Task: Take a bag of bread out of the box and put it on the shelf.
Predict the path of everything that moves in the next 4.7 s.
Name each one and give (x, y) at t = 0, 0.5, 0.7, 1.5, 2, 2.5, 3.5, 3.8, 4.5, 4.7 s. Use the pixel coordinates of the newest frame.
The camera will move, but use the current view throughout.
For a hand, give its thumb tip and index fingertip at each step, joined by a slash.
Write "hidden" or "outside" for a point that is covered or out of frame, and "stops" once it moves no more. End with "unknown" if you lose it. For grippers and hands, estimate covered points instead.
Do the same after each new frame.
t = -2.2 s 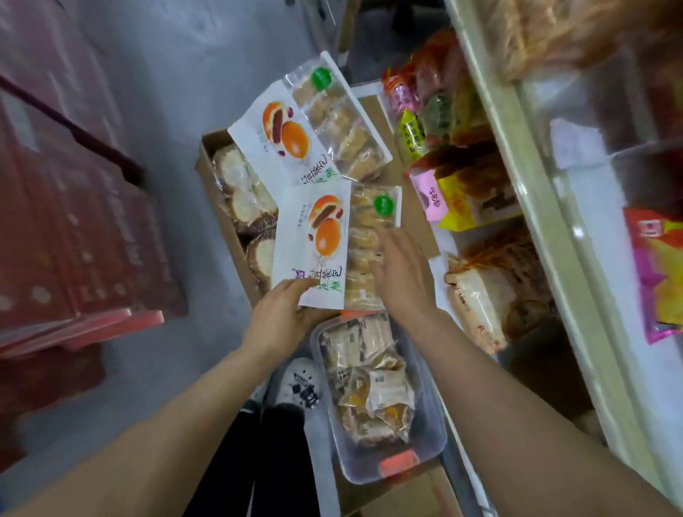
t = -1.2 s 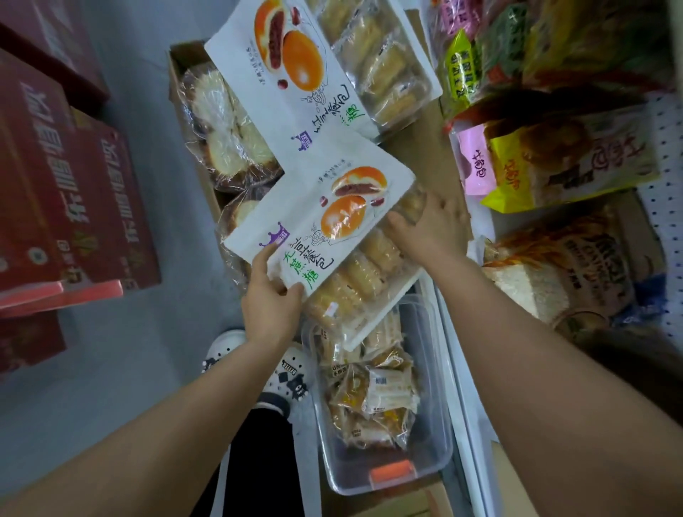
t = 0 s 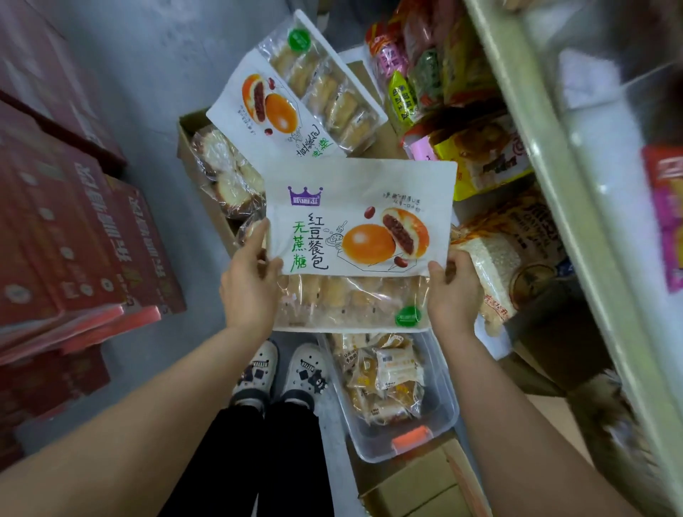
left hand: (275, 262)/(263, 220) (245, 212)/(254, 126) (287, 191)/(327, 37) unknown
right hand: (435, 263)/(437, 263) (622, 359)/(616, 340) outside unknown

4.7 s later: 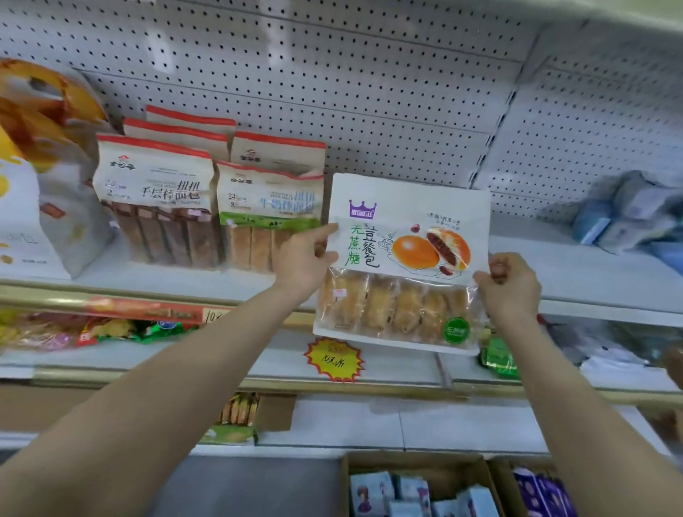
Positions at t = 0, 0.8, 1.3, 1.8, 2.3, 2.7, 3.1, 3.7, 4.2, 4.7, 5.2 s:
white red-bean bun bag: (406, 262) (428, 247) (407, 265) (403, 270) (405, 241) (400, 229) (397, 226) (370, 261) hidden hidden hidden
left hand: (333, 254)/(334, 224) (352, 245)/(358, 222) (339, 295)/(339, 250) (331, 317)/(366, 275) (333, 289)/(368, 261) (333, 278)/(365, 251) (324, 287)/(347, 255) (55, 342)/(47, 299) outside unknown
right hand: (479, 273)/(486, 263) (490, 263)/(491, 257) (463, 302)/(472, 261) (433, 331)/(424, 290) (431, 302)/(425, 271) (423, 290)/(416, 263) (406, 280)/(398, 254) (170, 331)/(142, 296) outside outside outside

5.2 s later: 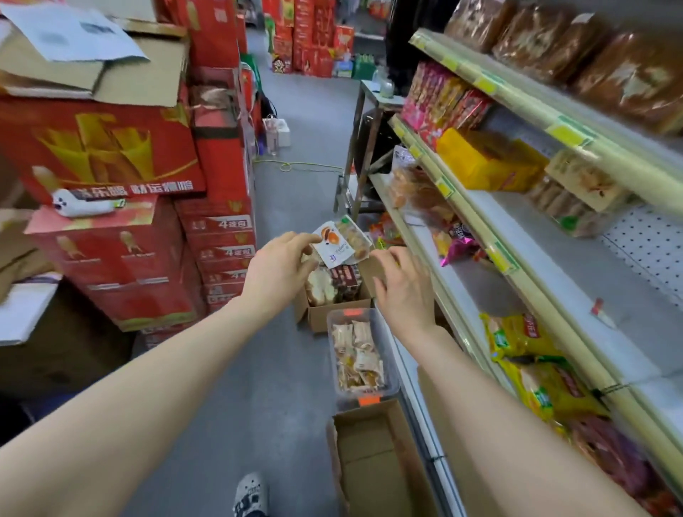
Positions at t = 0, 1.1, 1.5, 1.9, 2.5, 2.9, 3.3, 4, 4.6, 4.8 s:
white red-bean bun bag: (340, 242) (340, 242) (340, 242) (340, 242) (335, 238) (333, 245) (334, 246) (333, 246) (340, 251) (348, 259)
left hand: (311, 262)/(316, 241) (332, 160)/(334, 154) (335, 159)/(337, 152) (332, 186)/(331, 181) (336, 229)/(331, 223) (335, 236)/(332, 230) (335, 237)/(341, 233) (326, 244)/(319, 249) (322, 245)/(320, 247) (325, 245)/(323, 243)
right hand: (381, 280)/(377, 257) (363, 179)/(361, 165) (359, 173)/(359, 162) (354, 190)/(355, 178) (352, 225)/(356, 218) (349, 237)/(359, 231) (342, 246)/(353, 242) (349, 232)/(356, 226) (357, 239)/(369, 238) (363, 251)/(376, 253)

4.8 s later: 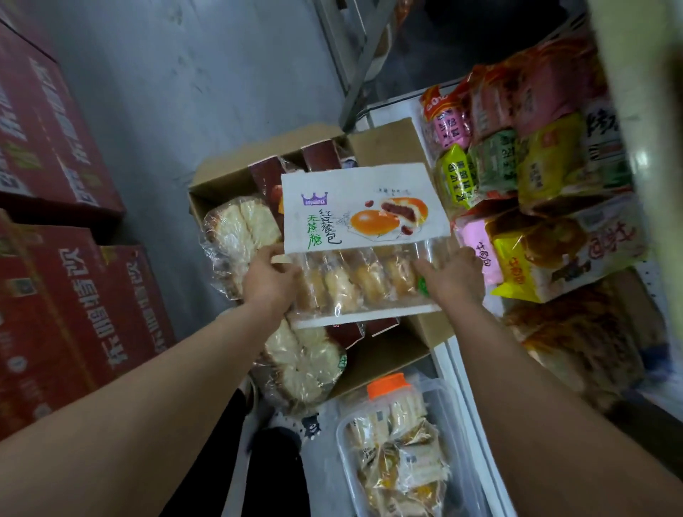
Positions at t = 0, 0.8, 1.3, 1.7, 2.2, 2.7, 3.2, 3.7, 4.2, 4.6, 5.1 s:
white red-bean bun bag: (365, 243) (383, 260) (402, 316) hidden hidden hidden hidden hidden hidden hidden hidden
left hand: (296, 265)/(287, 247) (303, 281)/(295, 242) (205, 370)/(204, 292) unknown
right hand: (421, 255)/(459, 248) (472, 290)/(466, 290) (585, 401)/(573, 387) unknown

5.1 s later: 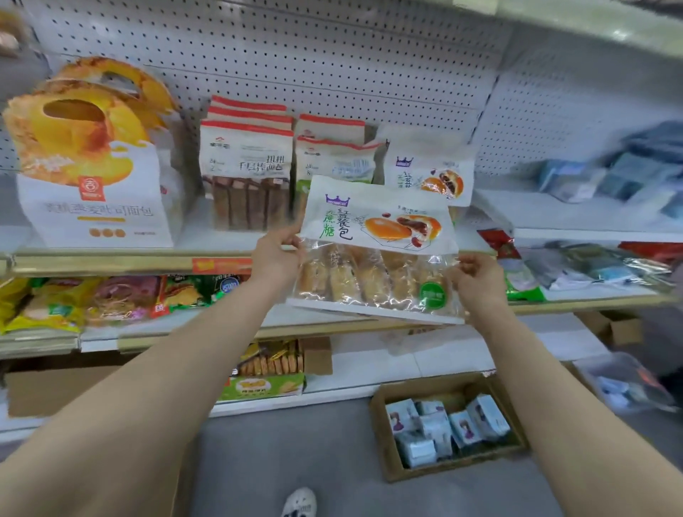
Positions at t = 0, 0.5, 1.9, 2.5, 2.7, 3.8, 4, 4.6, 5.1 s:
white red-bean bun bag: (377, 249) (420, 212) (451, 198) (445, 192) (441, 188) (450, 191) (450, 191) hidden hidden
left hand: (302, 250)/(305, 227) (363, 213)/(364, 194) (431, 247)/(441, 212) (407, 243)/(441, 213) (405, 238)/(435, 210) (359, 228)/(362, 195) (302, 236)/(299, 207) outside outside
right hand: (453, 271)/(453, 258) (481, 233)/(481, 222) (462, 236)/(459, 214) (454, 244)/(444, 217) (449, 237)/(439, 213) (387, 218)/(385, 189) (330, 230)/(325, 197) (32, 342)/outside outside

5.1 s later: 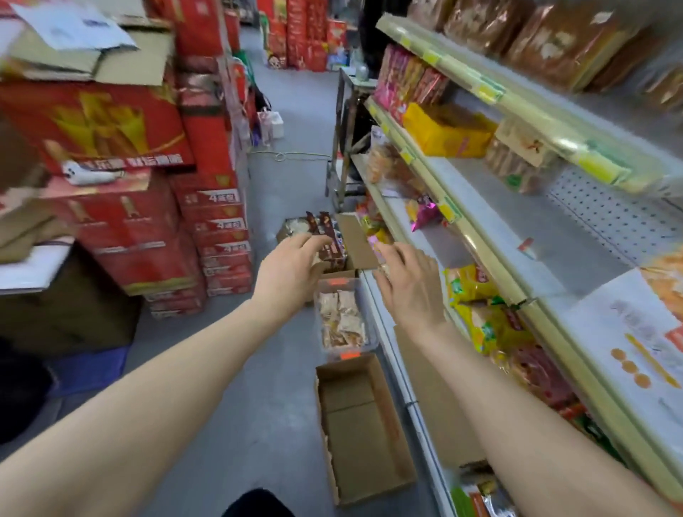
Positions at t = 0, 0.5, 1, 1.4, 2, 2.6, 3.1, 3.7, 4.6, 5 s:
clear bag of pull-apart bread: (308, 259) (308, 259) (308, 259) (308, 259) (308, 259) (308, 259) (307, 258) (309, 249) (325, 211) (339, 213)
left hand: (321, 265)/(327, 241) (275, 184)/(276, 171) (280, 153)/(285, 144) (302, 145)/(308, 140) (307, 180)/(311, 178) (297, 239)/(304, 234) (300, 250)/(307, 246) (303, 238)/(306, 240) (328, 198)/(330, 198) (330, 204)/(339, 196)
right hand: (380, 275)/(380, 247) (316, 200)/(317, 181) (312, 177)/(313, 161) (324, 164)/(327, 154) (317, 190)/(324, 184) (307, 246)/(317, 244) (304, 260)/(310, 260) (307, 253)/(309, 251) (331, 205)/(333, 207) (342, 207)/(343, 210)

